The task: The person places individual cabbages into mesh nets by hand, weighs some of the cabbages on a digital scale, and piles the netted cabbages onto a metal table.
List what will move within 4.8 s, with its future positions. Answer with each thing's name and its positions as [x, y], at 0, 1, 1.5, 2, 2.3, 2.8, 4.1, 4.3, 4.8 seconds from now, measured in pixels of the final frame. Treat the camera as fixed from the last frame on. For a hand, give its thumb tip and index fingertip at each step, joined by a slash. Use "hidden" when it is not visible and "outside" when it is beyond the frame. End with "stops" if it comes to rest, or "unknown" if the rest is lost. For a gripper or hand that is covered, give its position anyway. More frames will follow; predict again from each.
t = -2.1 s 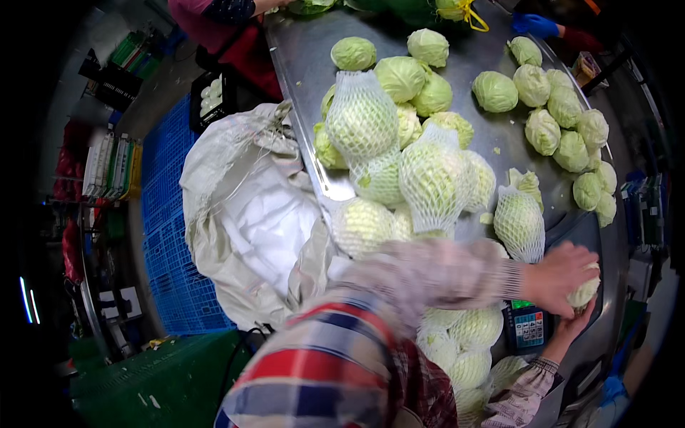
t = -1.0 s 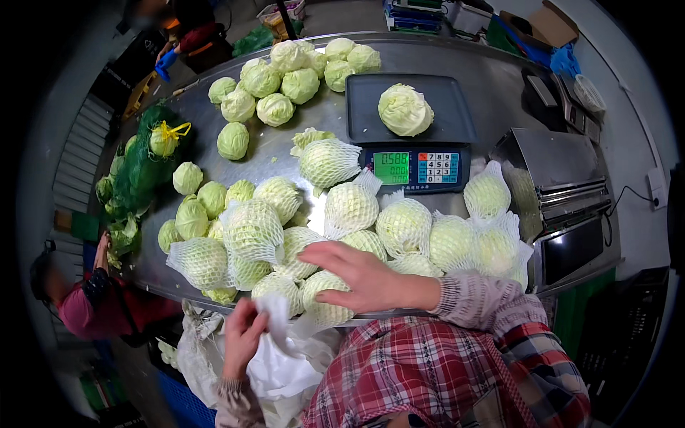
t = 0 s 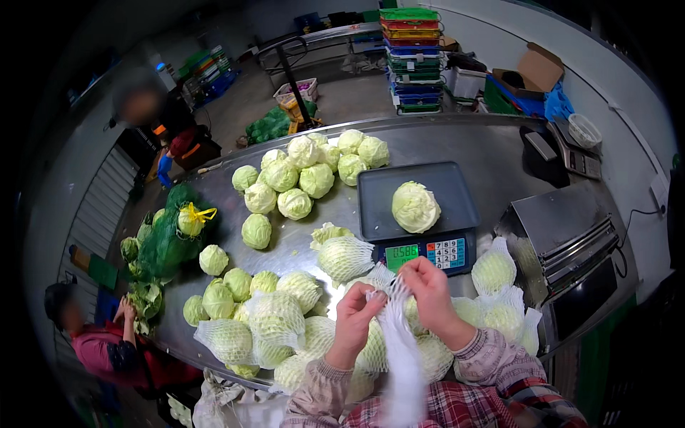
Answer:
pale green cabbage: [415, 207] [408, 189] [405, 266] [394, 360] [363, 339] [339, 289] [327, 293] stops
white foam mesh net: [400, 348] hidden hidden [400, 347] [361, 326] [335, 283] [327, 290] stops
light green cabbage: [238, 284] [238, 284] [238, 284] [238, 284] [238, 284] [238, 284] [238, 271] [241, 251] [412, 202]
left hand: [378, 292]/[377, 291] [420, 199]/[416, 192] [366, 277]/[359, 261] [370, 357]/[373, 346] [337, 363]/[318, 340] [336, 305]/[321, 303] [245, 269]/[228, 259] [244, 249]/[225, 243] [281, 309]/[253, 294]
right hand: [400, 277]/[397, 275] [353, 247]/[351, 237] [310, 297]/[308, 285] [374, 326]/[358, 337] [395, 316]/[367, 326] [338, 282]/[347, 258] [372, 289]/[370, 282] [370, 279]/[364, 268] [425, 190]/[416, 187]

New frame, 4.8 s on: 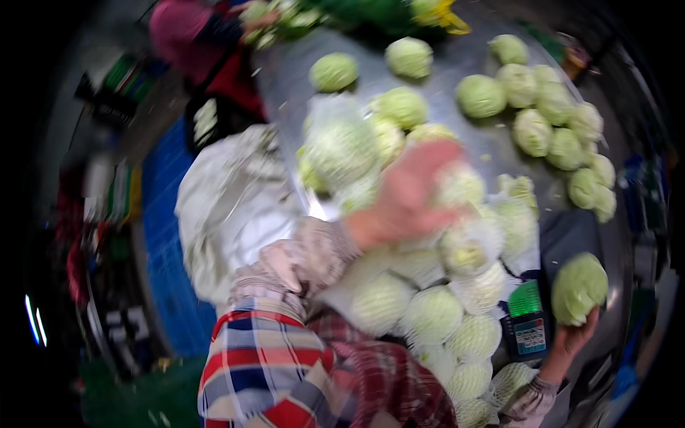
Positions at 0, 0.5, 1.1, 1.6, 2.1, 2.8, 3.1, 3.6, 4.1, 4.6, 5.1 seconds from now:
light green cabbage: [579, 289] [573, 294] [573, 294] [573, 294] [573, 294] [573, 294] [573, 294] [573, 294] [538, 369] [437, 371] [419, 316]
white foam mesh net: hidden hidden [440, 350] [405, 391] [392, 403] [402, 382] [400, 396] [523, 351] [519, 395] [431, 377] [422, 316]
left hand: [440, 211]/[441, 162] [283, 280]/[274, 272] [373, 329]/[389, 312] [450, 362]/[474, 334] [448, 355]/[465, 347] [446, 338]/[449, 336] [461, 320]/[462, 332] [541, 314]/[551, 308] [550, 346]/[545, 338] [497, 317]/[487, 320] [459, 242]/[445, 253]
right hand: [594, 305]/[591, 286] [576, 330]/[605, 326] [473, 366]/[516, 337] [473, 346]/[474, 342] [476, 353]/[476, 340] [494, 365]/[489, 357] [443, 405]/[447, 381] [536, 362]/[540, 361] [565, 376]/[561, 351] [471, 383]/[467, 356] [453, 316]/[455, 299]

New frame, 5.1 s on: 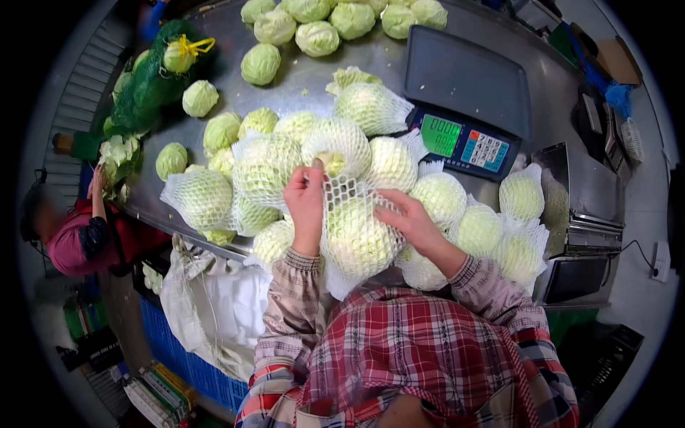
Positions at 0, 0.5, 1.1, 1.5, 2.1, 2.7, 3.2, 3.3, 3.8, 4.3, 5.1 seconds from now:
light green cabbage: [361, 235] [360, 240] [349, 224] [350, 226] [349, 230] [349, 234] [355, 240] [357, 245] [357, 258] [412, 274] [400, 298]
white foam mesh net: [358, 233] [360, 244] [349, 235] [347, 234] [368, 261] [350, 232] [355, 237] [357, 242] [357, 256] [405, 269] [399, 290]
loose cabbage leaf: [352, 78] [352, 78] [347, 68] [377, 151] [331, 211] hidden hidden hidden hidden hidden hidden
left hand: [318, 162]/[321, 179] [346, 205]/[336, 205] [366, 196]/[357, 171] [358, 220]/[345, 194] [366, 269]/[354, 262] [362, 194]/[353, 185] [366, 183]/[356, 186] [358, 188]/[348, 191] [329, 259]/[327, 232] [392, 295]/[380, 255] [393, 264]/[395, 259]
right hand: [378, 208]/[372, 196] [375, 104]/[375, 96] [361, 45]/[359, 47] [398, 118]/[393, 122] [365, 255]/[354, 245] [391, 215]/[381, 213] [386, 196]/[388, 203] [374, 194]/[380, 193] [389, 237]/[370, 224] [466, 254]/[389, 204] [428, 308]/[404, 247]

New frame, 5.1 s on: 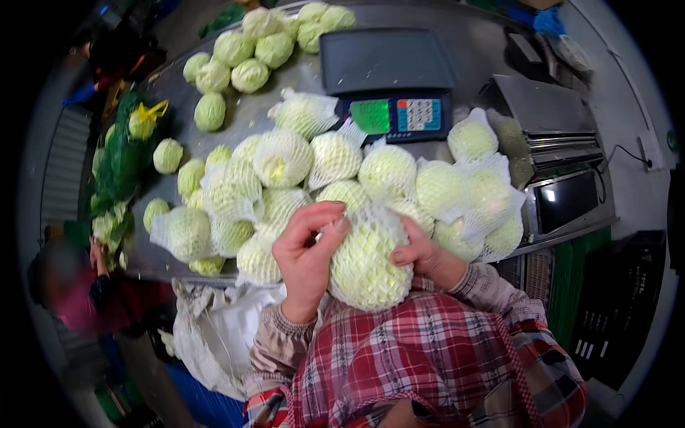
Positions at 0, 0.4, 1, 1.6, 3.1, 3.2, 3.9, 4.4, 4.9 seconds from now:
light green cabbage: [367, 260] [405, 275] [473, 247] [560, 104] [567, 92] stops
white foam mesh net: [367, 255] [405, 272] [472, 243] [561, 107] [564, 91] stops
whitish cabbage: hidden hidden hidden hidden hidden hidden [145, 179] [345, 98] [379, 55]
left hand: [342, 223]/[341, 217] [397, 225]/[393, 210] [460, 243]/[453, 213] [571, 79]/[557, 85] [183, 156]/[178, 144] [175, 169]/[172, 153] [139, 173]/[139, 179] [241, 269]/[226, 266] [290, 313]/[276, 323]
right hand: [394, 258]/[362, 216] [397, 248]/[378, 240] [492, 223]/[476, 226] [577, 122]/[569, 121] [398, 118]/[396, 104] [395, 116]/[394, 102] [371, 131]/[360, 116] [352, 85]/[353, 77] [371, 57]/[386, 28]

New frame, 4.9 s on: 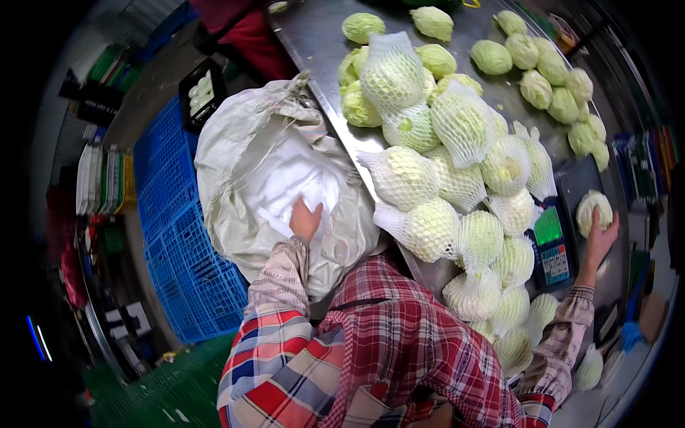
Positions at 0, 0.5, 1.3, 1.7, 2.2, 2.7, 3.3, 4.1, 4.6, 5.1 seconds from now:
whitish cabbage: [594, 213] [601, 217] [601, 217] [601, 217] [601, 217] [601, 217] [584, 207] [515, 245] [475, 211] [475, 211]
white foam mesh net: hidden hidden [484, 247] [516, 282] [515, 295] [530, 296] [581, 206] [514, 253] [479, 213] [479, 213]
white foam mesh net: hidden hidden hidden [412, 259] [412, 259] [412, 259] [412, 259] [412, 259] [500, 295] [486, 341]
left hand: [320, 210]/[300, 200] [267, 180]/[268, 177] [525, 200]/[525, 200] [542, 221]/[550, 202] [560, 243]/[568, 234] [570, 217]/[565, 231] [592, 181]/[588, 180] [525, 206]/[519, 207] [485, 275]/[501, 262] [555, 145]/[542, 134]
right hand: [592, 207]/[612, 209] [454, 267]/[468, 251] [549, 207]/[541, 196] [571, 235]/[567, 227] [563, 245]/[564, 235] [542, 254]/[537, 247] [595, 231]/[594, 229] [534, 263]/[523, 237] [560, 288]/[545, 260] [512, 283]/[514, 272]

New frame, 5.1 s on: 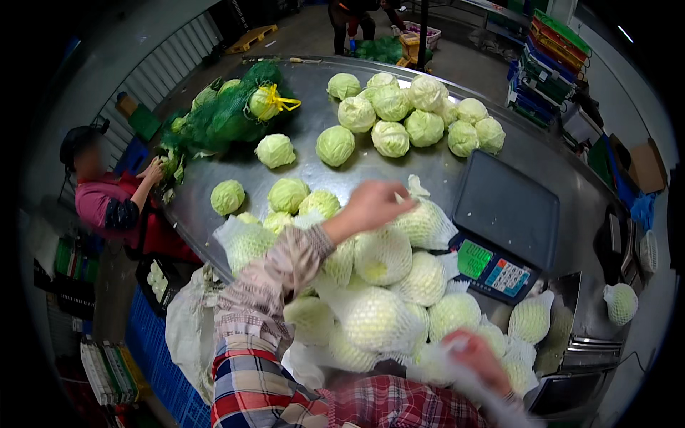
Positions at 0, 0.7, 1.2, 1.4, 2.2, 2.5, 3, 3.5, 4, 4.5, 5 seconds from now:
pale green cabbage: [356, 113] [362, 116] [488, 178] [495, 198] [507, 198] [507, 198] [507, 198] [515, 255] [502, 330] [446, 237] [377, 188]
white foam mesh net: [478, 388] [446, 403] [421, 412] [422, 418] [546, 340] [484, 332] [484, 234] [499, 288] [506, 324] [448, 223] [385, 187]
left hand: [416, 207]/[404, 201] [372, 121]/[351, 103] [488, 186]/[472, 154] [495, 200]/[479, 165] [469, 339]/[464, 353] [493, 273]/[496, 271] [476, 228]/[476, 217] [508, 227]/[502, 223] [461, 312]/[462, 323] [394, 316]/[392, 311] [263, 356]/[248, 352]
right hand: [453, 349]/[451, 337] [412, 344]/[414, 339] [409, 356]/[402, 349] [422, 364]/[417, 354] [537, 320]/[520, 301] [513, 276]/[497, 264] [536, 219]/[541, 216] [544, 247]/[511, 234] [505, 338]/[488, 316] [487, 231]/[452, 218] [386, 159]/[391, 167]

